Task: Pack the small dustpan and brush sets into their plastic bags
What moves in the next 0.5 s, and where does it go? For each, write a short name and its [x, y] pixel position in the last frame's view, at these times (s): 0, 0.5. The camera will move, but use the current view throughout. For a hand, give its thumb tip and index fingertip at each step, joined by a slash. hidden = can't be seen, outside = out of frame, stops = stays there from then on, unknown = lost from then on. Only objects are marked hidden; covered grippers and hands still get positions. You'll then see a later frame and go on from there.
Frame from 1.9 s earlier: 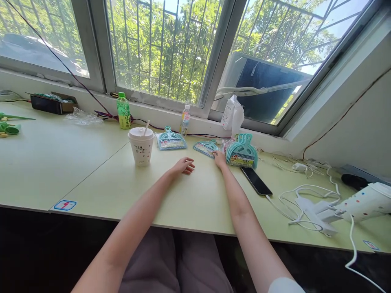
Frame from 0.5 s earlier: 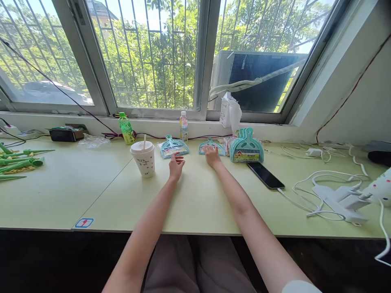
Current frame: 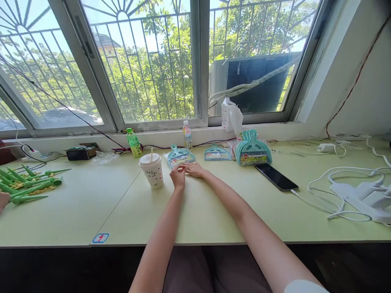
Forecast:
small teal dustpan: [180, 155] [209, 182]
small teal hand brush: [181, 156] [209, 183]
yellow printed label card: [183, 161] [214, 191]
clear plastic bag: [181, 157] [210, 186]
right hand: [182, 170]/[180, 166] [219, 178]/[217, 173]

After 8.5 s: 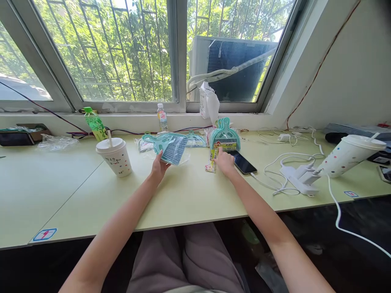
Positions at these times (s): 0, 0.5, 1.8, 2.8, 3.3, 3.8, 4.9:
small teal dustpan: [169, 147] [186, 148] [185, 157] [175, 164] [177, 170] [184, 172] [181, 167]
small teal hand brush: [171, 149] [188, 153] [186, 159] [208, 152] [200, 168] [184, 173] [182, 169]
clear plastic bag: [173, 151] [187, 152] [149, 149] stops
left hand: [163, 150]/[167, 149] [176, 155]/[184, 155] [174, 155]/[177, 158] [162, 154]/[164, 162] [167, 162]/[168, 164] [181, 160]/[180, 158] [177, 159]/[177, 159]
right hand: [212, 159]/[215, 152] [196, 157]/[200, 159] [197, 159]/[198, 159] [203, 143]/[205, 147] [196, 160]/[200, 161] [182, 157]/[187, 159] [195, 150]/[193, 153]

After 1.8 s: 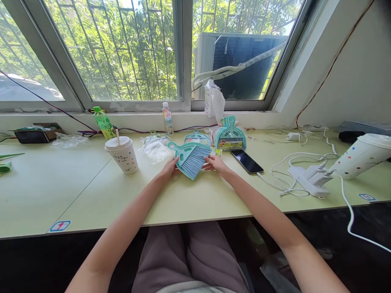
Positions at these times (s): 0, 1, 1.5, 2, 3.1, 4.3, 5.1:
small teal dustpan: [190, 155] [181, 162] [183, 168] [189, 170] [187, 166] [184, 159] [186, 159]
small teal hand brush: [191, 158] [213, 151] [206, 167] [189, 171] [187, 167] [184, 161] [187, 160]
yellow printed label card: [218, 154] [218, 154] [218, 154] [218, 154] [218, 154] [210, 157] [190, 159]
left hand: [180, 154]/[182, 157] [168, 153]/[170, 160] [173, 160]/[173, 162] [187, 159]/[186, 156] [183, 157]/[182, 157] [176, 157]/[174, 151] [187, 162]/[180, 153]
right hand: [203, 157]/[203, 158] [208, 141]/[210, 146] [201, 159]/[205, 160] [188, 155]/[192, 157] [201, 149]/[198, 152] [205, 147]/[205, 147] [192, 156]/[194, 149]

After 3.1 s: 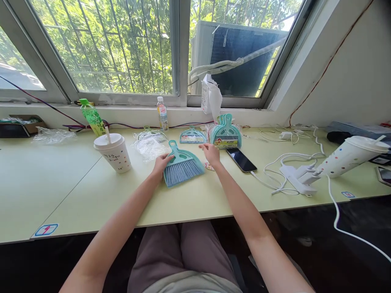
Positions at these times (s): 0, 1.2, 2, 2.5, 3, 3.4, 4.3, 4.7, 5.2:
small teal dustpan: [181, 164] [178, 157] [181, 157] [179, 156] [178, 151] [180, 150] [182, 155] [182, 150] [183, 147]
small teal hand brush: [182, 166] [179, 159] [181, 159] [180, 156] [179, 152] [181, 151] [182, 155] [183, 150] [183, 148]
yellow printed label card: [210, 165] [206, 158] [189, 159] [187, 161] [185, 156] [188, 154] [187, 158] [187, 154] [188, 153]
clear plastic bag: [150, 146] [150, 146] [150, 146] [150, 146] [150, 146] [150, 146] [151, 152] [153, 141] [163, 137]
left hand: [177, 156]/[177, 155] [171, 155]/[169, 149] [182, 161]/[175, 151] [180, 161]/[172, 149] [177, 157]/[168, 146] [166, 149]/[168, 150] [162, 158]/[160, 156] [159, 153]/[161, 146] [163, 147]/[156, 140]
right hand: [196, 147]/[193, 150] [200, 145]/[200, 145] [187, 155]/[189, 147] [187, 155]/[192, 145] [186, 153]/[185, 153] [187, 155]/[188, 152] [189, 158]/[189, 154] [189, 155]/[190, 151] [187, 153]/[189, 150]

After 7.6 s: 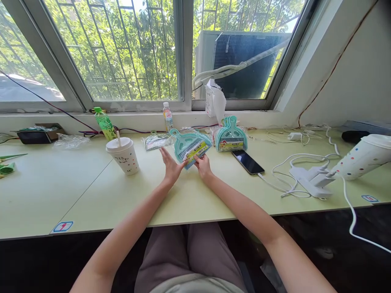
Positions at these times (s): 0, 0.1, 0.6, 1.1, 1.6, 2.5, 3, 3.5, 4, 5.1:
small teal dustpan: [191, 146] [192, 147] [187, 149] [176, 157] [174, 162] [190, 147] [194, 144] [192, 145] [185, 150] [182, 150]
small teal hand brush: [192, 147] [193, 147] [189, 150] [178, 156] [176, 161] [191, 148] [194, 145] [192, 146] [186, 152] [183, 152]
yellow printed label card: [196, 152] [196, 152] [196, 152] [188, 154] [184, 158] [195, 152] [198, 151] [196, 151] [190, 155] [184, 155]
clear plastic bag: [190, 146] [191, 147] [187, 150] [175, 160] [173, 165] [190, 148] [193, 146] [192, 148] [187, 154] [183, 155]
left hand: [189, 160]/[170, 144] [189, 160]/[179, 144] [190, 164]/[194, 156] [186, 165]/[191, 152] [179, 161]/[180, 149] [184, 163]/[191, 150] [185, 155]/[172, 143] [189, 158]/[190, 156] [183, 159]/[181, 155] [175, 155]/[176, 152]
right hand: [193, 155]/[196, 152] [193, 155]/[196, 153] [191, 157]/[194, 154] [182, 163]/[185, 159] [180, 165]/[182, 161] [193, 156]/[194, 153] [197, 153]/[199, 150] [195, 153]/[198, 149] [192, 151]/[192, 155] [191, 160]/[186, 154]

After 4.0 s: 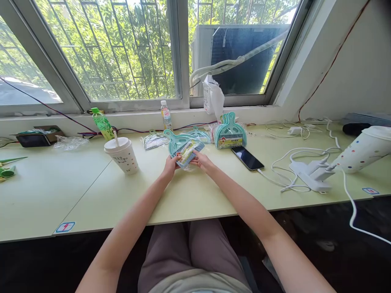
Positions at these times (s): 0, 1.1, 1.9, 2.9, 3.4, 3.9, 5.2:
yellow printed label card: [189, 153] [182, 153] [183, 152] [183, 156] [183, 156] [181, 151] [188, 156]
left hand: [182, 157]/[180, 154] [173, 154]/[175, 151] [174, 154]/[177, 150] [175, 154]/[177, 152] [174, 154]/[176, 151] [170, 155]/[172, 150] [184, 161]/[180, 150]
right hand: [191, 149]/[191, 153] [190, 158]/[184, 152] [190, 158]/[186, 152] [191, 156]/[187, 151] [194, 153]/[191, 149] [206, 149]/[197, 137] [199, 151]/[201, 146]

